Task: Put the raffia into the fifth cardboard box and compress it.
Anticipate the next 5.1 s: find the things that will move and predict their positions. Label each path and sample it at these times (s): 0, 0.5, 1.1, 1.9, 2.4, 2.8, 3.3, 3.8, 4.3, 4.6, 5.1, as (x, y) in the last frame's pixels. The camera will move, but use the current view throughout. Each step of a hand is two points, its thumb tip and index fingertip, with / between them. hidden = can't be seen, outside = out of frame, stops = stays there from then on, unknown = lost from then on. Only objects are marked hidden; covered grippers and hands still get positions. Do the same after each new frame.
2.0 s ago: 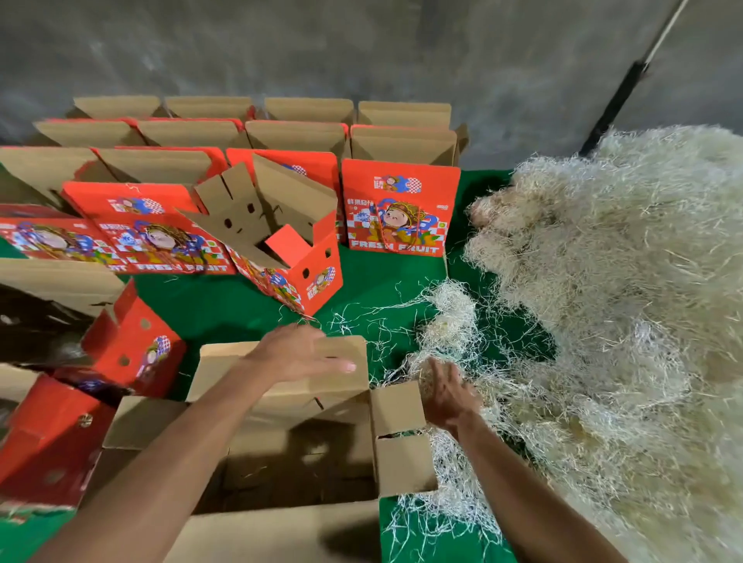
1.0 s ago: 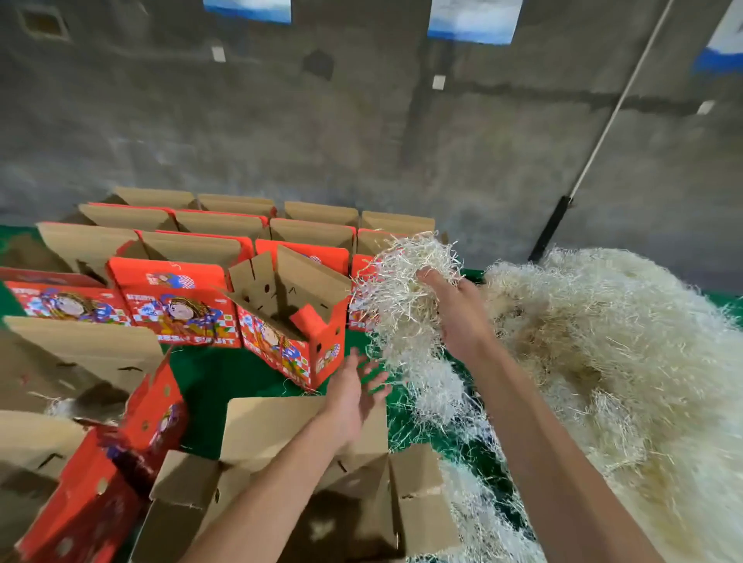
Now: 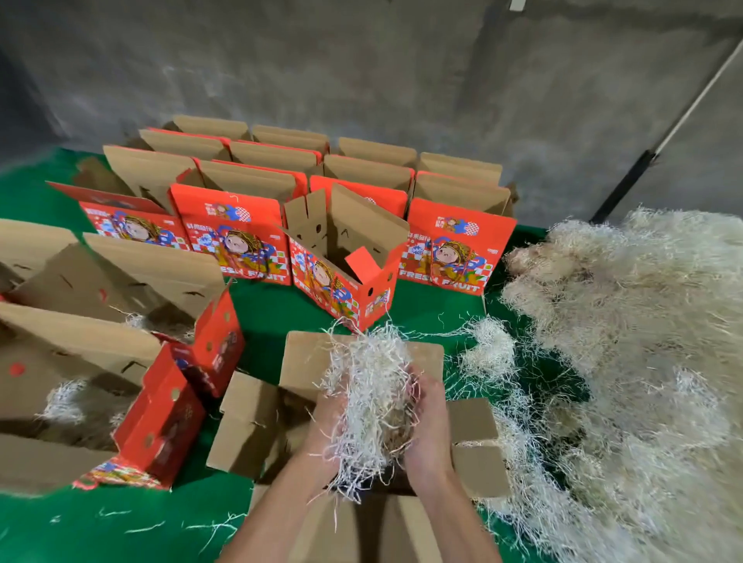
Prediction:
bunch of pale raffia: (371, 404) (380, 397) (373, 417) (369, 403) (378, 418) (363, 414) (364, 425) (373, 420) (363, 422) (361, 426) (355, 426)
left hand: (360, 396)/(351, 403) (369, 384)/(374, 385) (316, 360)/(318, 372) (369, 393)/(366, 388) (290, 366)/(286, 388) (355, 399)/(317, 396) (362, 408)/(370, 394) (313, 376)/(310, 405) (296, 370)/(289, 403) (298, 389)/(302, 389) (347, 397)/(323, 409)
right hand: (400, 373)/(391, 363) (381, 399)/(385, 391) (439, 378)/(423, 410) (390, 385)/(383, 402) (488, 378)/(467, 393) (423, 391)/(381, 400) (388, 392)/(379, 421) (456, 386)/(424, 386) (462, 388)/(444, 417) (429, 386)/(417, 387) (395, 394)/(404, 379)

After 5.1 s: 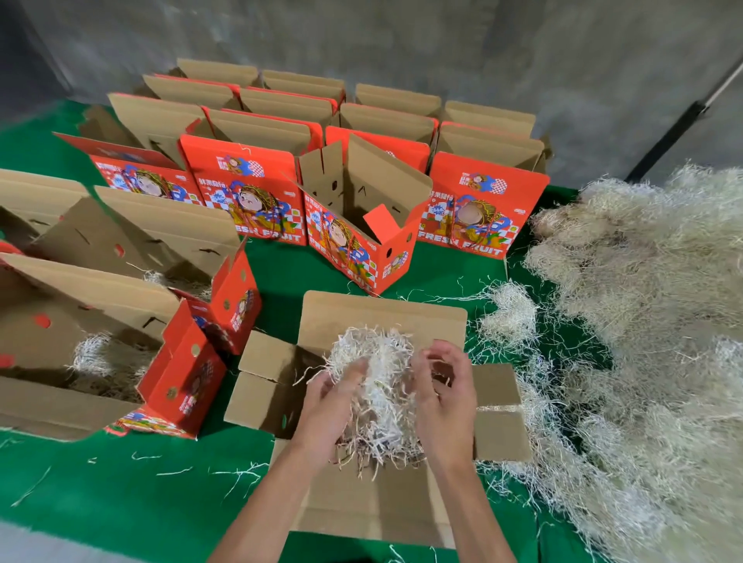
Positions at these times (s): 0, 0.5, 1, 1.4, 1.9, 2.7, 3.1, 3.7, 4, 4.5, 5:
bunch of pale raffia: (375, 389) (389, 380) (389, 408) (384, 391) (387, 395) (397, 396) (386, 382) (388, 380) (395, 381) (381, 386) (388, 381)
left hand: (367, 360)/(342, 371) (378, 362)/(388, 379) (400, 362)/(401, 368) (363, 318)/(371, 334) (383, 330)/(386, 344) (369, 332)/(362, 334) (370, 332)/(362, 325) (328, 331)/(326, 368) (346, 328)/(357, 342) (336, 328)/(312, 344) (374, 339)/(352, 360)
right hand: (417, 358)/(426, 343) (414, 355)/(394, 374) (392, 349)/(376, 361) (424, 332)/(415, 355) (413, 334)/(399, 363) (455, 328)/(434, 343) (428, 334)/(417, 345) (452, 331)/(432, 365) (446, 339)/(410, 346) (452, 337)/(446, 362) (413, 340)/(396, 370)

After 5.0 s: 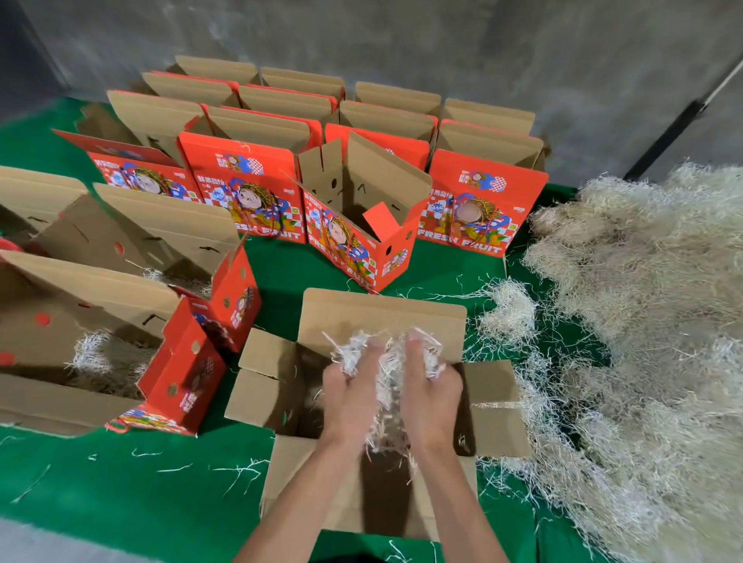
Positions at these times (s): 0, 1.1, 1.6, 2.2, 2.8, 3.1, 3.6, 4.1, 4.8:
bunch of pale raffia: (388, 377) (383, 390) (399, 379) (379, 363) (388, 362) (386, 365) (382, 377) (396, 380) (387, 378)
left hand: (374, 336)/(352, 357) (371, 347)/(371, 351) (317, 337)/(324, 357) (374, 356)/(388, 358) (357, 359)/(370, 348) (375, 354)/(362, 354) (321, 338)/(313, 364) (395, 352)/(377, 348) (341, 342)/(350, 333)
right hand: (413, 336)/(396, 367) (390, 359)/(409, 349) (485, 350)/(460, 362) (428, 343)/(409, 359) (433, 374)/(458, 345) (407, 359)/(425, 335) (441, 341)/(442, 356) (406, 352)/(409, 342) (442, 343)/(450, 343)

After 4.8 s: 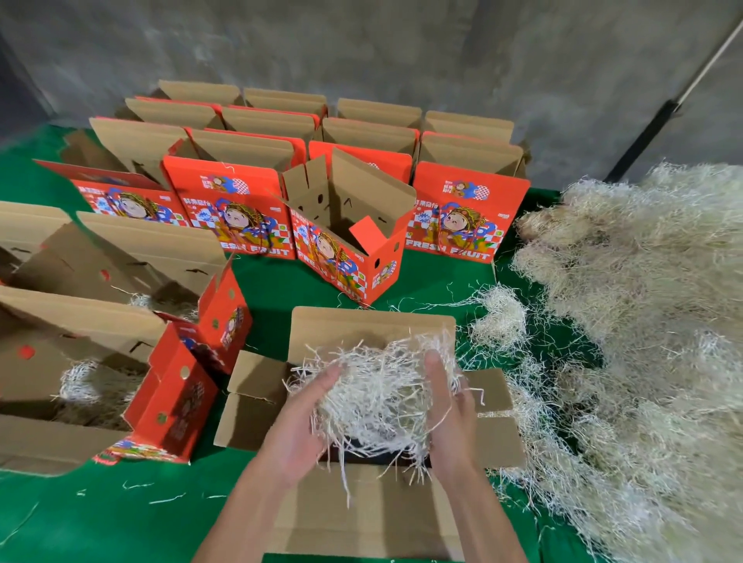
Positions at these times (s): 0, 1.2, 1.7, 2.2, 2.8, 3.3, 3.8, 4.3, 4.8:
bunch of pale raffia: (377, 395) (373, 385) (374, 386) (374, 396) (377, 426) (372, 433) (366, 433) (370, 434) (372, 442)
left hand: (329, 362)/(339, 351) (321, 356)/(301, 364) (353, 372)/(322, 372) (323, 372)/(298, 376) (325, 394)/(328, 384) (348, 427)/(349, 427) (319, 428)/(319, 420) (347, 439)/(340, 435) (336, 444)/(329, 441)
right hand: (430, 357)/(441, 355) (430, 363)/(435, 365) (398, 378)/(397, 377) (438, 373)/(434, 393) (439, 407)/(417, 387) (405, 443)/(397, 438) (412, 427)/(409, 405) (396, 456)/(390, 450) (402, 458)/(405, 427)

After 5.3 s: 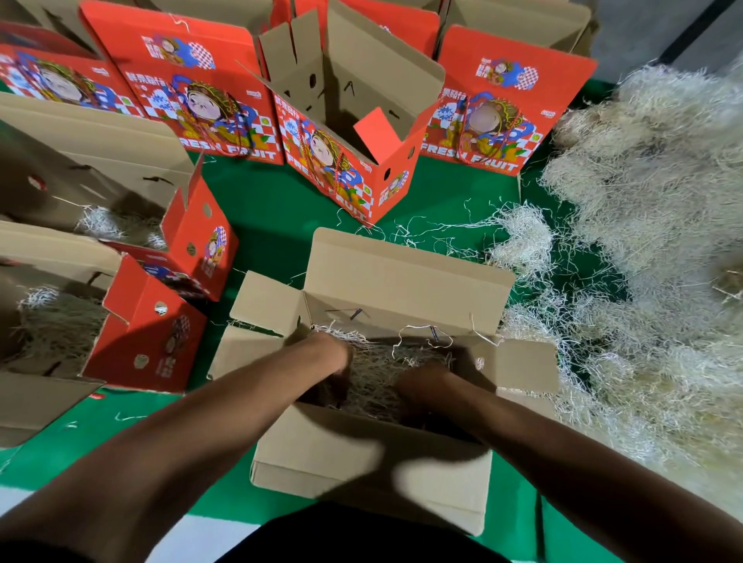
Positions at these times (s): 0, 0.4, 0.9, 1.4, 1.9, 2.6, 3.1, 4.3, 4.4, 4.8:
left hand: (339, 383)/(323, 372) (337, 363)/(341, 357) (333, 387)/(327, 376) (331, 379)/(342, 344) (317, 383)/(314, 370) (326, 383)/(328, 366) (316, 385)/(322, 365) (330, 378)/(330, 365) (325, 385)/(321, 374) (350, 369)/(343, 364)
right hand: (405, 409)/(406, 394) (393, 385)/(393, 380) (394, 403)/(403, 387) (410, 371)/(409, 353) (424, 405)/(421, 395) (419, 397)/(420, 389) (419, 412)/(424, 403) (425, 390)/(428, 384) (425, 391)/(431, 387) (412, 394)/(414, 387)

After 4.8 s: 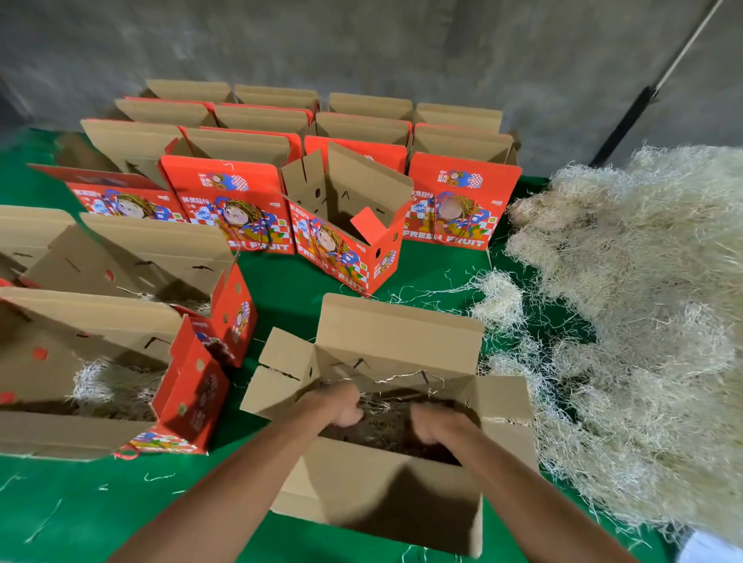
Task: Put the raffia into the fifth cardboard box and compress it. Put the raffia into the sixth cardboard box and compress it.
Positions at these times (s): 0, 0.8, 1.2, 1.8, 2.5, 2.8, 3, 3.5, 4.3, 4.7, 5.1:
bunch of pale raffia: (384, 420) (240, 404) stops
red cardboard fruit box: (389, 420) (384, 408) (305, 408) (274, 417) (246, 412) (246, 409) (248, 393) stops
red cardboard fruit box: (346, 218) (346, 218) (346, 218) (346, 218) (346, 218) (346, 218) (346, 218) (359, 205) (438, 259) (479, 319) (481, 348)
left hand: (357, 411)/(351, 409) (379, 352)/(403, 295) (359, 354)/(364, 304) (340, 340)/(344, 326) (344, 348)/(344, 343) (378, 312)/(372, 314) (395, 283)/(391, 275) (391, 248)/(367, 202) (496, 291)/(493, 301) (552, 348)/(532, 352) (589, 388)/(542, 389)
right hand: (415, 433)/(416, 430) (446, 370)/(448, 362) (374, 361)/(382, 363) (350, 363)/(349, 353) (328, 367)/(320, 364) (349, 338)/(346, 332) (402, 310)/(391, 294) (441, 276)/(443, 264) (501, 267)/(481, 279) (535, 313)/(528, 318) (553, 351)/(545, 357)

